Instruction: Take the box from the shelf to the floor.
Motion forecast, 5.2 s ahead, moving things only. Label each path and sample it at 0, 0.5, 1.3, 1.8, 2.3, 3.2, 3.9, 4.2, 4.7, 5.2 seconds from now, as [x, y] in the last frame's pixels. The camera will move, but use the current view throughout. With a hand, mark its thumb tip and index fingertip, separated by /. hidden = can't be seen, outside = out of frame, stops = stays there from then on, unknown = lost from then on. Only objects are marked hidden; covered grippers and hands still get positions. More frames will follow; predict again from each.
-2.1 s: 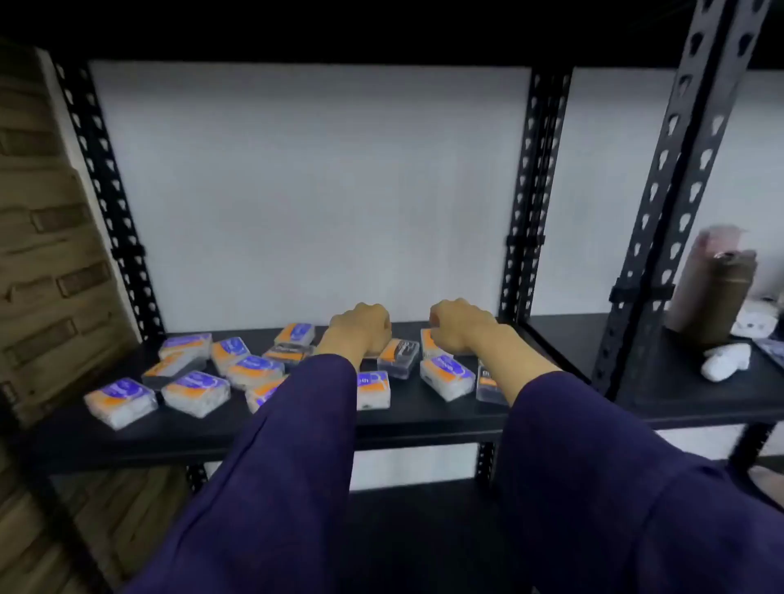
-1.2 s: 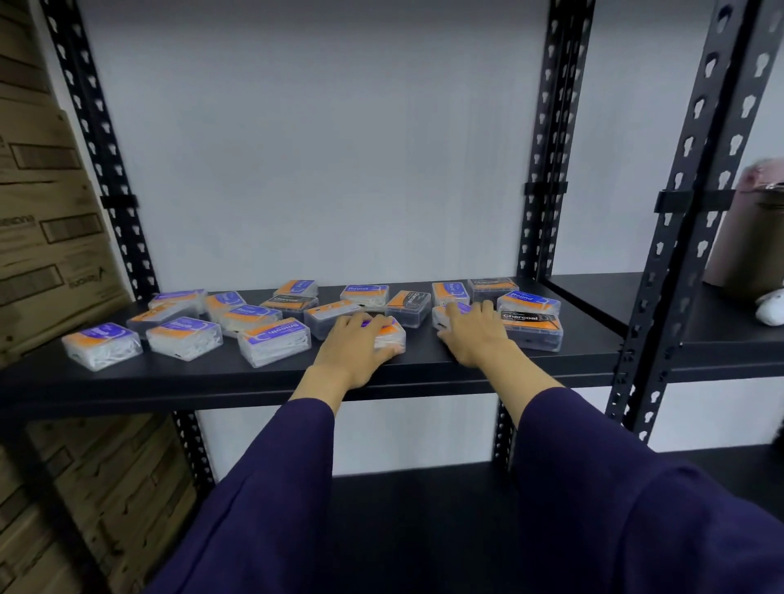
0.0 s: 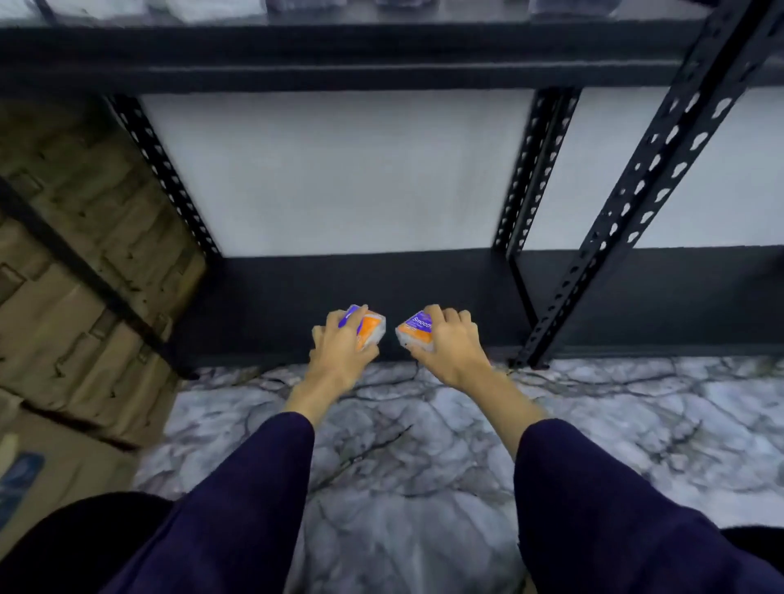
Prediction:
purple and orange floss pick box: [364, 325] [370, 380] [377, 396] [371, 402] stops
purple and orange floss pick box: [416, 329] [419, 385] [410, 389] [416, 398] stops
black and orange charcoal floss box: outside outside outside outside outside outside outside outside outside [408, 218]
blue and orange floss pick box: outside outside outside outside outside outside outside outside outside [466, 221]
left hand: [370, 343]/[361, 303] [374, 395]/[366, 367] [375, 397]/[373, 380] [391, 277]/[388, 280] [447, 14]/[445, 40] outside outside outside outside [428, 245]/[402, 191]
right hand: [406, 336]/[429, 314] [413, 395]/[425, 379] [412, 398]/[419, 385] [441, 270]/[443, 273] outside/[532, 9] outside outside outside outside [448, 237]/[459, 188]

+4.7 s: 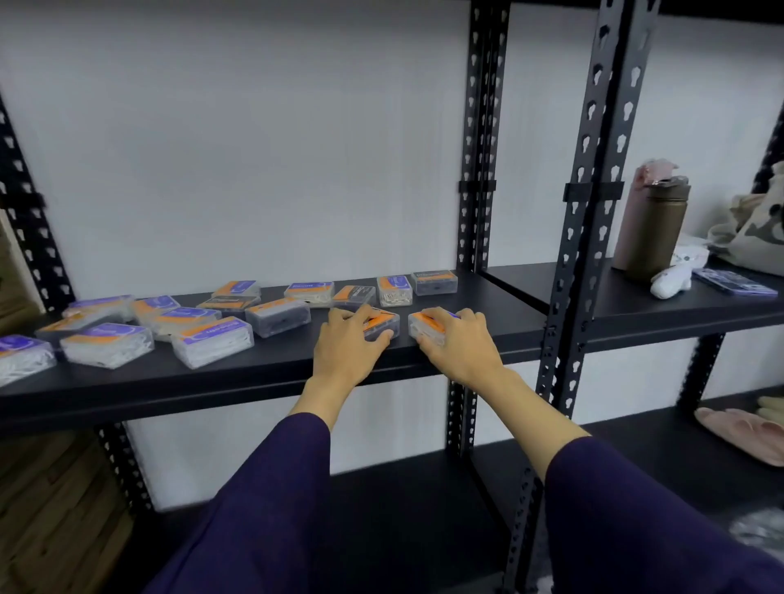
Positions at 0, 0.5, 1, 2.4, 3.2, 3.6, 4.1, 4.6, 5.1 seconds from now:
black and orange charcoal floss box: [379, 323] [378, 499] outside outside stops
blue and orange floss pick box: [429, 326] [428, 501] outside outside stops
purple and orange Smooth floss box: [213, 342] [213, 342] [213, 342] [213, 342] [213, 342] [230, 333] [227, 333] [226, 334] [232, 350]
dark box with white and orange label: [278, 317] [278, 317] [278, 317] [278, 317] [278, 317] [278, 317] [266, 313] [286, 331] [307, 355]
left hand: [390, 329]/[375, 311] [399, 524]/[369, 472] outside outside [205, 361]/[207, 365] [229, 328]/[212, 311] [234, 329]/[218, 313] [237, 329]/[220, 313] [254, 357]/[226, 330]
right hand: [418, 331]/[427, 307] [414, 512]/[415, 460] outside [392, 580]/[391, 575] [270, 351]/[266, 349] [267, 321]/[270, 299] [248, 327]/[256, 305] [257, 348]/[287, 318] [279, 384]/[297, 335]

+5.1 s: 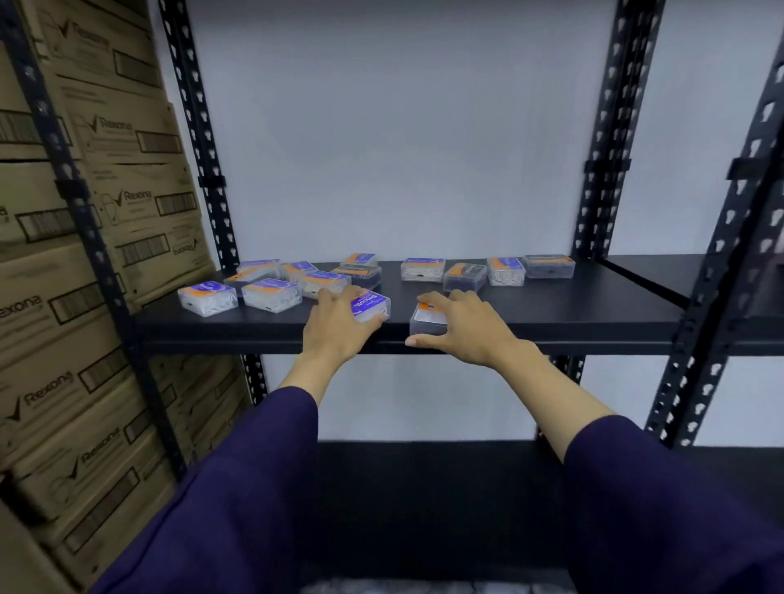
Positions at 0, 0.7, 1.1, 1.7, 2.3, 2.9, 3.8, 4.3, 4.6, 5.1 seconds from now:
purple and orange Smooth floss box: [369, 306] [460, 543] outside outside outside stops
dark box with white and orange label: [429, 318] [514, 562] outside outside outside stops
black and orange charcoal floss box: [464, 277] [464, 277] [464, 277] [464, 277] [464, 277] [464, 277] [472, 276] [469, 275] [466, 278] [452, 292]
blue and orange floss pick box: [506, 271] [506, 271] [506, 271] [506, 271] [506, 271] [506, 271] [506, 271] [499, 265] [502, 271] [504, 292]
left hand: [385, 315]/[362, 291] [476, 564]/[449, 537] outside outside [477, 539]/[475, 534] [482, 358]/[472, 363] [480, 289]/[466, 262] [477, 283]/[465, 262] [475, 288]/[463, 271] [461, 291]/[452, 274]
right hand: [407, 339]/[421, 300] [502, 584]/[516, 539] outside outside [529, 548]/[523, 543] [535, 364]/[534, 360] [508, 286]/[515, 266] [490, 274]/[511, 259] [499, 281]/[521, 259] [495, 290]/[512, 268]

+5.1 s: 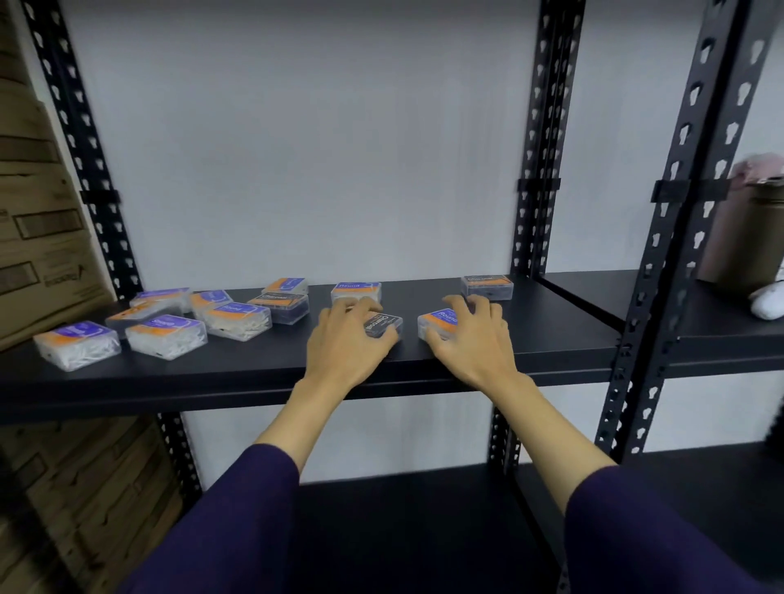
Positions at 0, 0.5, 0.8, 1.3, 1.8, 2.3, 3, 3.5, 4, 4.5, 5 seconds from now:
black and orange charcoal floss box: [381, 326] [382, 343] [366, 456] outside outside outside outside stops
blue and orange floss pick box: [439, 323] [444, 341] [450, 444] outside outside outside outside stops
left hand: [390, 325]/[381, 305] [393, 352]/[382, 320] [380, 481]/[375, 430] outside outside outside outside [237, 499]/[228, 489] [168, 369]/[167, 357] [191, 345]/[178, 320] [197, 343]/[187, 340]
right hand: [428, 322]/[447, 296] [434, 345]/[440, 318] [438, 461]/[441, 415] outside outside outside outside [292, 486]/[303, 480] [221, 360]/[233, 353] [230, 337]/[238, 314] [247, 326]/[262, 335]

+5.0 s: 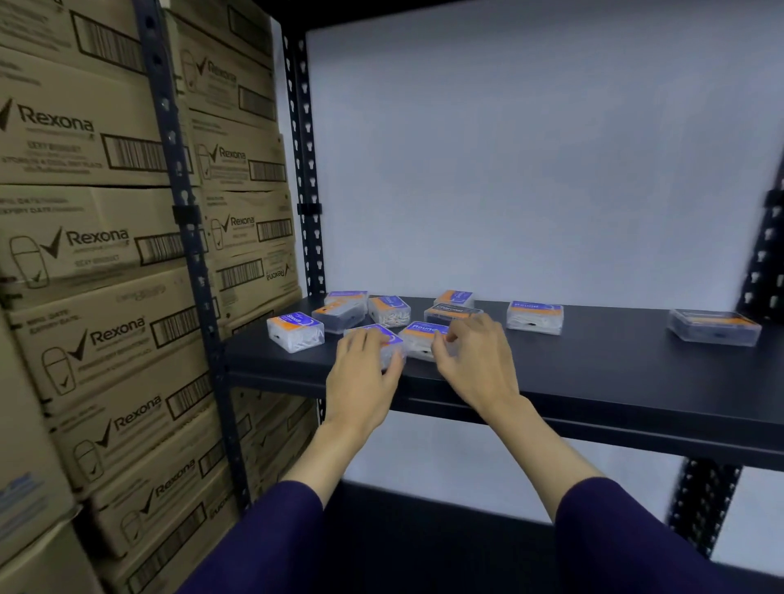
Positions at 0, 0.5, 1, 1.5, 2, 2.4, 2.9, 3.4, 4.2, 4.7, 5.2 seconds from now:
purple and orange Smooth floss box: [379, 343] [381, 338] [432, 376] outside outside outside outside outside stops
blue and orange Round floss box: [425, 339] [440, 342] [491, 371] outside outside outside outside outside stops
left hand: [398, 346]/[387, 342] [406, 335]/[370, 314] [454, 396]/[433, 354] outside outside outside outside outside [710, 375]/[691, 369] [602, 336]/[585, 312] [588, 329]/[558, 317]
right hand: [442, 335]/[453, 347] [428, 347]/[447, 317] [478, 381]/[506, 344] outside outside outside outside outside [780, 384]/[773, 384] [699, 353]/[712, 328] [683, 339]/[695, 331]

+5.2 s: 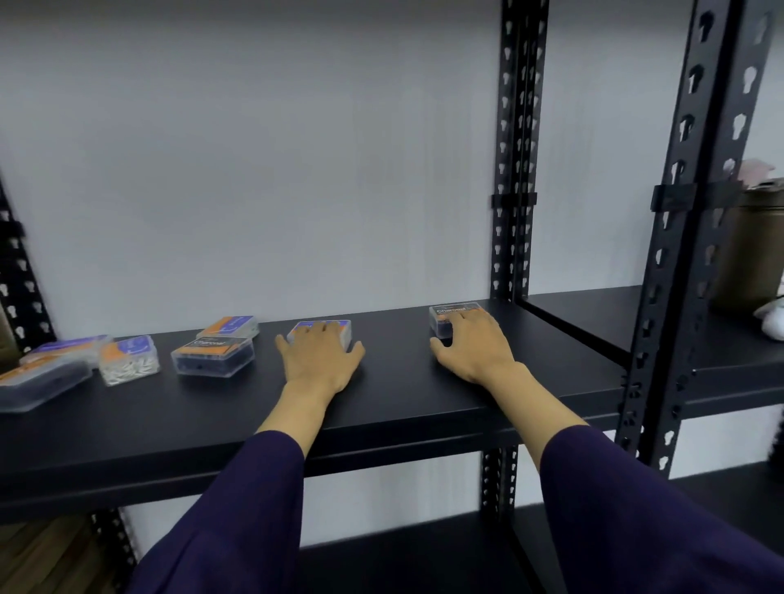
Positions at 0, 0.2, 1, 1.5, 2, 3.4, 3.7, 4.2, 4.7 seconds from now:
blue and orange Round floss box: [320, 334] [340, 342] [356, 375] outside outside outside outside hidden hidden
black and orange charcoal floss box: [452, 320] [429, 336] [429, 365] outside outside outside outside hidden hidden
left hand: [357, 340]/[334, 330] [363, 323]/[344, 333] [383, 388]/[363, 355] outside/[299, 577] outside outside outside outside outside
right hand: [434, 335]/[447, 325] [422, 328]/[431, 327] [415, 378]/[417, 346] outside/[410, 567] outside outside outside [14, 492]/[52, 479] [85, 391]/[107, 365]

